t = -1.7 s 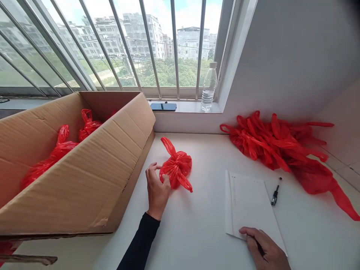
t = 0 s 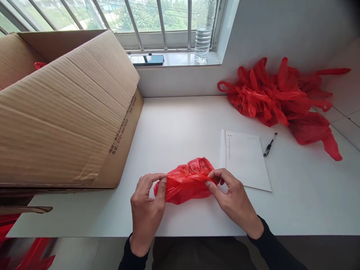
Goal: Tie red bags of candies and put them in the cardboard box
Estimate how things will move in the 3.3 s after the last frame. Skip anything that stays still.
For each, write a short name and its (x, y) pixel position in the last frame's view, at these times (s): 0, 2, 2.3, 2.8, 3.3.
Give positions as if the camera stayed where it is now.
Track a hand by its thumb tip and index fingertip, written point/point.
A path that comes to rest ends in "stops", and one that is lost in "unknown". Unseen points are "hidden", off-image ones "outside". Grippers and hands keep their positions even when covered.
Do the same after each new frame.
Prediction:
red plastic bag of candies: (188, 182) (179, 203) (175, 205) (177, 204) (180, 206)
left hand: (165, 181)/(168, 179) (163, 209)/(153, 189) (139, 204)/(145, 198) (143, 202)/(153, 195) (143, 204)/(156, 195)
right hand: (209, 182)/(209, 181) (186, 196)/(174, 194) (179, 189)/(183, 199) (184, 188)/(182, 196) (199, 192)/(195, 190)

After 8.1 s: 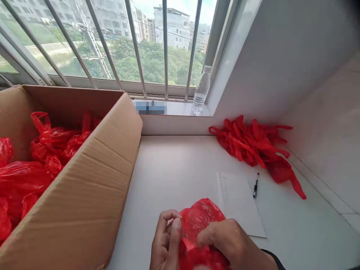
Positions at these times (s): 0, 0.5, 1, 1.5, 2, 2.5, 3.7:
red plastic bag of candies: (200, 229) (216, 229) (218, 228) (217, 239) (215, 245) (209, 236) (207, 230)
right hand: outside/(199, 251) (229, 214)/(220, 203) (219, 264)/(200, 229) (222, 237)/(216, 232) (210, 221)/(196, 219) (217, 207)/(217, 214) (217, 205)/(207, 201)

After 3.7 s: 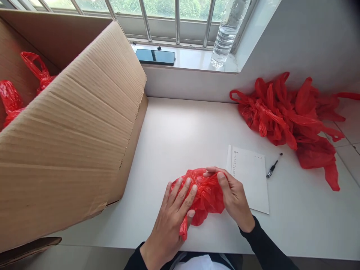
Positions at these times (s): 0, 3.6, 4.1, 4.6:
red plastic bag of candies: hidden (260, 106) (262, 104) (236, 138)
right hand: (217, 176)/(206, 170) (206, 171)/(199, 169) (246, 120)/(249, 117) (228, 166)/(221, 152)

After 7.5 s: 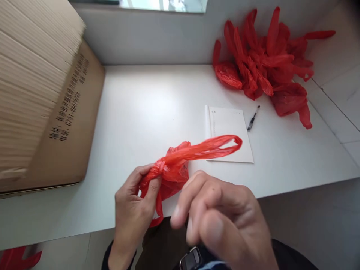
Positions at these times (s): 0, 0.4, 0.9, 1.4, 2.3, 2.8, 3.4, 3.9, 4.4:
red plastic bag of candies: (169, 174) (165, 183) (170, 188) (169, 187) (156, 156) (141, 98) (131, 108) (139, 119) (127, 110)
left hand: (158, 174)/(158, 169) (170, 188)/(172, 176) (153, 182)/(159, 178) (156, 183)/(153, 164) unknown
right hand: (191, 204)/(184, 228) (184, 179)/(182, 175) (199, 175)/(199, 165) (204, 166)/(203, 165) (235, 120)/(234, 141) (221, 118)/(219, 99) (173, 136)/(170, 141) (168, 150)/(154, 152) unknown

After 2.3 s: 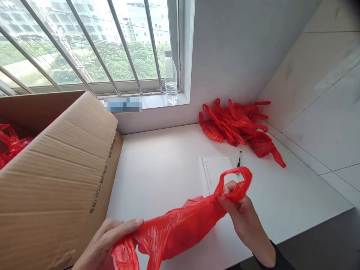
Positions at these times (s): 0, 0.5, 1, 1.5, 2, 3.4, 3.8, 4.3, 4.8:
red plastic bag of candies: (180, 227) (170, 194) (166, 200) (168, 200) (167, 202) (168, 213) (168, 208) (167, 210) (174, 207)
right hand: (221, 192)/(225, 203) (213, 191)/(210, 173) (184, 200)/(183, 203) (182, 211)/(172, 214) unknown

